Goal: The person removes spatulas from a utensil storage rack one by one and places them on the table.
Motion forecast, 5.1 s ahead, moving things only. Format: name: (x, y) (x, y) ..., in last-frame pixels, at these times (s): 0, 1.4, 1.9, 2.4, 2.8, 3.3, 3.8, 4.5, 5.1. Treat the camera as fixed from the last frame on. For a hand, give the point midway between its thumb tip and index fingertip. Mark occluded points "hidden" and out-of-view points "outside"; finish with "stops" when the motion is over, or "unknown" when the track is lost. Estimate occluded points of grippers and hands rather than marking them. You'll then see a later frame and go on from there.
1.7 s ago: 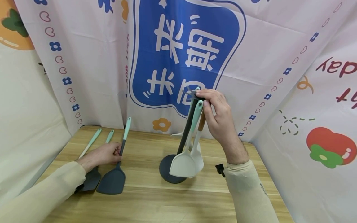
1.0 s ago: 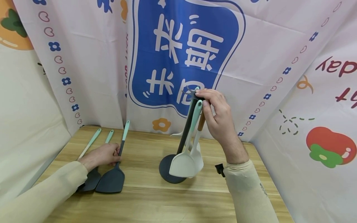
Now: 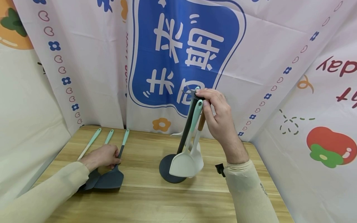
left hand: (114, 161) (147, 140) (160, 142) (173, 144) (181, 146) (185, 148) (184, 149) stops

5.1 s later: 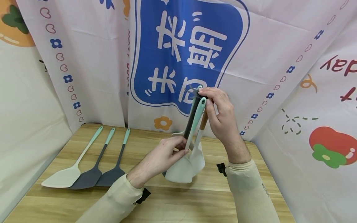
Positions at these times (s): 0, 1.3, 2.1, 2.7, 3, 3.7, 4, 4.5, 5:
white spatula with mint handle: (187, 147) (171, 148) (154, 149) (148, 152) (145, 153) (142, 154) (141, 155) (140, 156) (139, 158)
left hand: (184, 150) (169, 150) (153, 149) (147, 152) (144, 153) (141, 153) (139, 153) (138, 154) (136, 156)

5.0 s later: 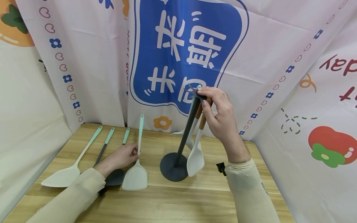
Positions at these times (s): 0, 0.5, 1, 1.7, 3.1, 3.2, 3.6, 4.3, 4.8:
left hand: (135, 155) (133, 157) (132, 158) (131, 160) (149, 145) (151, 143) (163, 138) (179, 138) (182, 141)

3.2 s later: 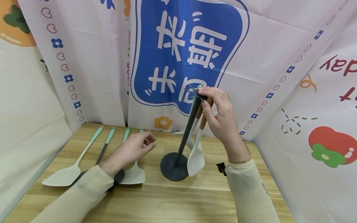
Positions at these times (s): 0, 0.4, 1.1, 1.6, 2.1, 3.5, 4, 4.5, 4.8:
left hand: (152, 143) (163, 138) (179, 138) (182, 140) (182, 142) (183, 138) stops
right hand: (197, 97) (197, 97) (197, 97) (198, 97) (197, 97) (200, 100) (205, 116) (197, 129) (195, 132)

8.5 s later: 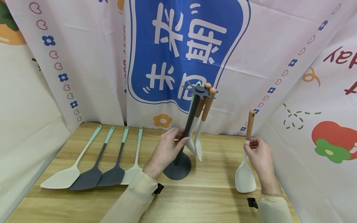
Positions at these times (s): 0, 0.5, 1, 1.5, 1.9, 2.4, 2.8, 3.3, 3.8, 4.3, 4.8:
white spatula with wooden handle: (246, 152) (249, 154) (254, 157) (259, 160) (263, 163) (265, 165) (263, 167) stops
right hand: (242, 143) (246, 144) (249, 147) (253, 151) (257, 154) (259, 157) (257, 160) (254, 163) (253, 161) (249, 152) (236, 140)

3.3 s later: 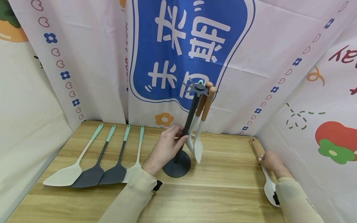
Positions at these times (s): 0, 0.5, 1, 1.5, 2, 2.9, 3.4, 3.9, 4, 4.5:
right hand: (256, 162) (255, 161) (250, 151) (238, 140) (228, 133) (213, 131) (204, 133) (196, 132) (196, 131) (196, 125)

